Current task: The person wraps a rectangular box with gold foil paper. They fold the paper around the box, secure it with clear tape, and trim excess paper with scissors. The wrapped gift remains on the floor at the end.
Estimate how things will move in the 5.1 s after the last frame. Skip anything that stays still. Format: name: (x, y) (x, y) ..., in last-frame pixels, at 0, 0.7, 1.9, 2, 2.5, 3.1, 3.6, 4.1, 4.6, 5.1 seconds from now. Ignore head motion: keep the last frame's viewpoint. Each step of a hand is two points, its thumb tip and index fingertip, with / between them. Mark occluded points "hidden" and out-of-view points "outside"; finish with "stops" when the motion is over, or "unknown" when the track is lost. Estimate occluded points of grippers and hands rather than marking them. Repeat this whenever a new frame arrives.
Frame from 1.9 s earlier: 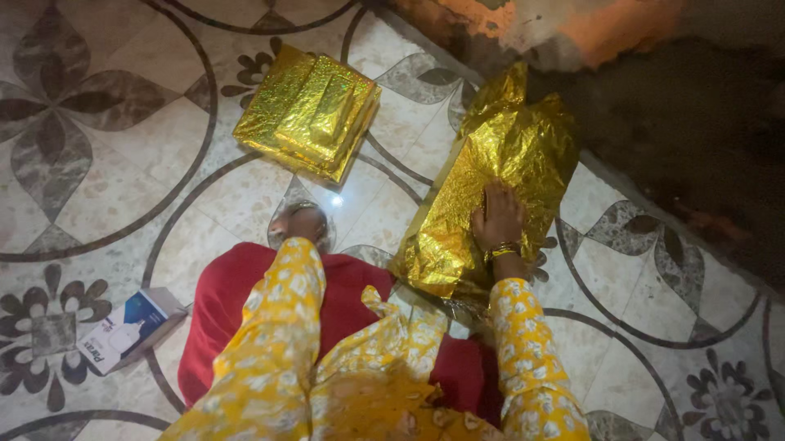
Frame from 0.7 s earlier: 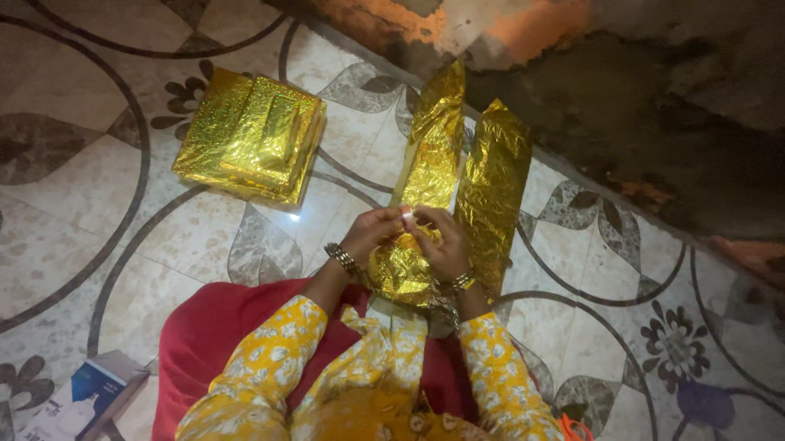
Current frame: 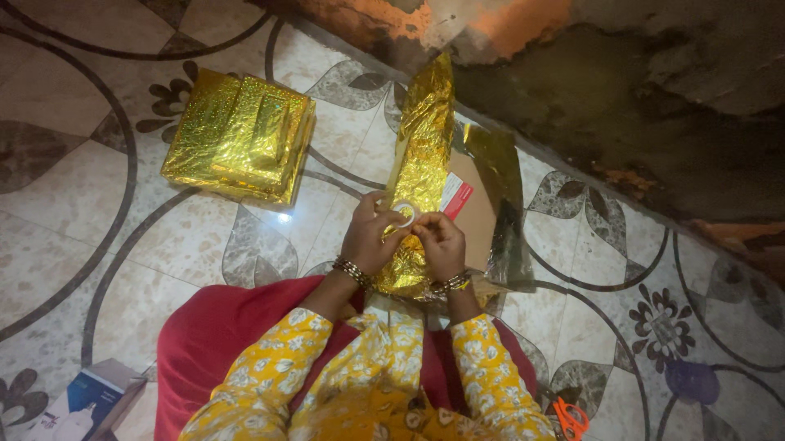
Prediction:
gold foil wrapping paper: (432, 184) (432, 184) (451, 196) (449, 196) (466, 190) (475, 190) (468, 188) (466, 185) (480, 177) (478, 176)
small roll of clear tape: (404, 214) (402, 220) (432, 213) (434, 213) (436, 215) (434, 202) (434, 201) (455, 153) (452, 138) (450, 131)
left hand: (405, 232)/(399, 220) (407, 227)/(391, 229) (438, 226)/(435, 216) (441, 225)/(439, 215) (432, 216)/(433, 221) (425, 199)/(437, 201) (428, 199)/(436, 189) (450, 147)/(459, 148) (441, 125)/(452, 127) (442, 118)/(450, 118)
right hand: (415, 226)/(417, 221) (424, 230)/(429, 219) (499, 238)/(499, 231) (474, 234)/(475, 229) (448, 232)/(442, 238) (441, 230)/(439, 208) (428, 233)/(433, 199) (424, 236)/(432, 194) (427, 241)/(427, 197) (426, 246)/(425, 200)

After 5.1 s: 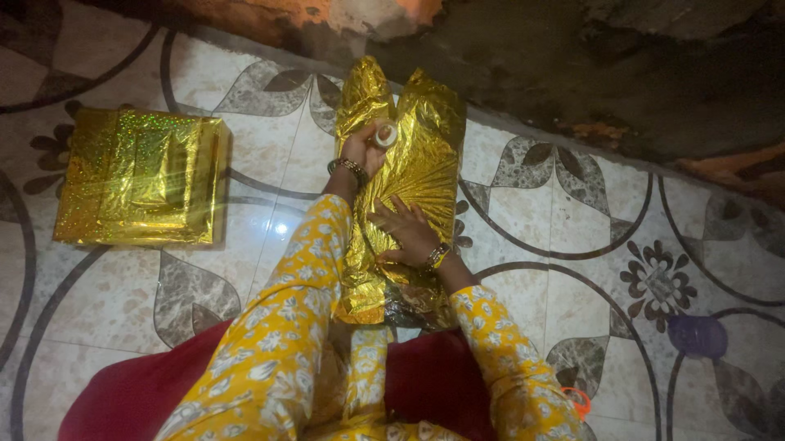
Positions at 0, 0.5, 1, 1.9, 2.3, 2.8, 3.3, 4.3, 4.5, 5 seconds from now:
gold foil wrapping paper: (400, 190) (392, 189) (394, 194) stops
small roll of clear tape: (385, 134) (337, 79) (377, 129) (395, 187) (400, 188) (404, 194) (406, 196) (446, 214) (426, 214) (414, 215)
left hand: (373, 122)/(382, 120) (322, 71)/(341, 71) (369, 111)/(383, 117) (393, 177)/(404, 184) (394, 181)/(401, 176) (402, 196)/(398, 203) (408, 196)/(399, 202) (377, 231)/(379, 181) (380, 235)/(378, 177) (375, 250)/(376, 186)
right hand: (380, 263)/(368, 214) (378, 264)/(366, 214) (379, 267)/(367, 220) (378, 265)/(367, 229) (414, 198)/(428, 184) (409, 196)/(412, 195) (420, 199)/(419, 196) (448, 207)/(443, 206) (436, 206)/(429, 204) (434, 202)/(420, 198)

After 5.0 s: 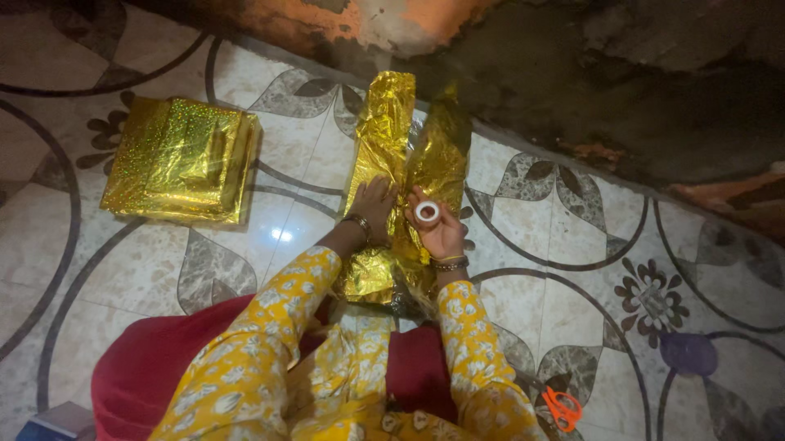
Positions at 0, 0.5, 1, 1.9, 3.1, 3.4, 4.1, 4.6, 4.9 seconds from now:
small roll of clear tape: (427, 213) (429, 217) (411, 220) (405, 227) (400, 206) (400, 206) (400, 206) (401, 211) (390, 196)
left hand: (388, 244)/(393, 184) (383, 230)/(404, 165) (384, 231)/(410, 155) (398, 193)/(405, 177) (406, 218)/(404, 165) (407, 222)/(402, 166) (407, 220)/(400, 167) (405, 225)/(402, 223) (393, 191)/(394, 198)
right hand: (445, 202)/(433, 197) (441, 204)/(431, 201) (426, 203)/(417, 204) (417, 208)/(412, 209) (400, 190)/(406, 189) (400, 187)/(404, 181) (403, 187)/(411, 185) (398, 193)/(413, 186) (401, 195)/(414, 187)

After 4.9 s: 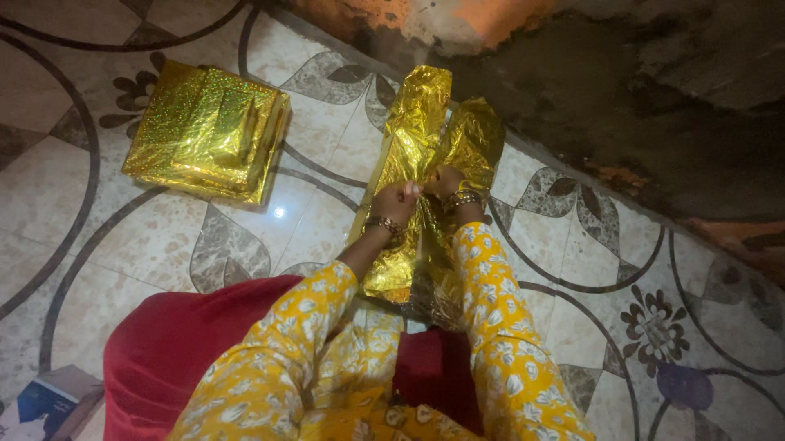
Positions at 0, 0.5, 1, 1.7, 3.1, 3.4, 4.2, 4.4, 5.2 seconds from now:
gold foil wrapping paper: (426, 196) (427, 190) (426, 191) (427, 192) (435, 191) (446, 200) (489, 253) (507, 285) (458, 348)
small roll of clear tape: (412, 190) (421, 192) (421, 202) (424, 212) (420, 217) (419, 218) (447, 226) stops
orange-handled scissors: (566, 423) (566, 423) (566, 423) (566, 423) (566, 423) (566, 423) (566, 423) (566, 423) (616, 408)
left hand: (417, 186)/(417, 193) (436, 220)/(418, 186) (412, 215)/(414, 201) (430, 224)/(422, 213) (423, 235)/(412, 227) (424, 234)/(421, 208) (382, 244)/(368, 213) (370, 256)/(358, 222) (283, 219)/(275, 214)
right hand: (421, 190)/(435, 184) (423, 186)/(435, 182) (418, 188)/(433, 184) (420, 188)/(431, 185) (422, 197)/(432, 183) (482, 223)/(489, 213) (435, 306)/(444, 284) (578, 358)/(585, 340) (625, 417)/(633, 415)

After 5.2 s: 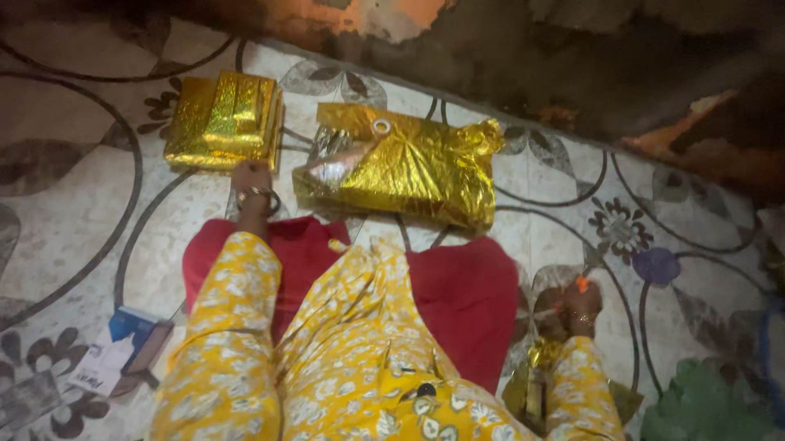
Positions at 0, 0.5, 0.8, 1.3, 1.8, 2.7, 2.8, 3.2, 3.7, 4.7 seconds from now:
orange-handled scissors: (579, 287) (427, 169) (425, 179) (461, 186) (451, 205) (371, 197) (369, 194) (406, 172) (407, 179) (378, 200)
left hand: (264, 161)/(257, 160) (435, 164)/(418, 138) (400, 192)/(380, 182) (375, 181)/(355, 156) (366, 173)/(349, 159) (370, 168)/(371, 164) (369, 169)/(371, 162) (372, 135)/(374, 124) (373, 148)/(371, 143) (368, 145)/(380, 129)
right hand: (574, 275)/(581, 272) (424, 177)/(425, 166) (415, 180)/(425, 167) (458, 181)/(461, 174) (447, 197)/(450, 201) (392, 197)/(375, 191) (384, 204)/(370, 191) (395, 184)/(391, 176) (400, 187)/(396, 184) (384, 206)/(362, 214)

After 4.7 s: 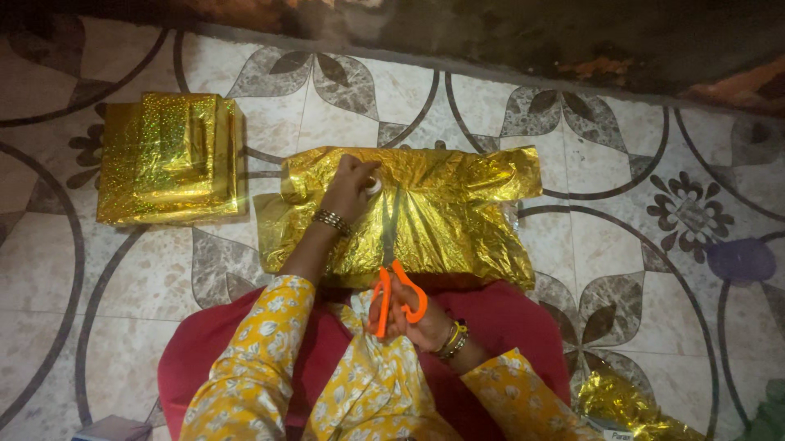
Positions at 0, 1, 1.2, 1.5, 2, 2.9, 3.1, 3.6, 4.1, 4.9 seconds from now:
small roll of clear tape: (372, 185) (368, 184) (366, 185) (365, 186) (359, 182) (352, 182) (356, 187) (377, 198) (389, 208) (387, 210)
orange-handled scissors: (391, 269) (389, 252) (388, 253) (387, 254) (432, 230) (544, 241) stops
left hand: (367, 188)/(379, 165) (367, 185)/(375, 163) (362, 185)/(372, 163) (367, 186)/(373, 166) (350, 174)/(364, 157) (353, 169)/(358, 159) (362, 181)/(367, 163) (384, 195)/(389, 179) (399, 203)/(407, 192) (396, 205)/(409, 194)
right hand: (399, 281)/(374, 289) (395, 267)/(377, 267) (385, 272)/(376, 267) (382, 276)/(376, 268) (431, 241)/(425, 243) (377, 228)/(407, 185) (365, 231)/(381, 188) (410, 213)/(419, 187) (416, 209)/(417, 202) (428, 201)/(425, 201)

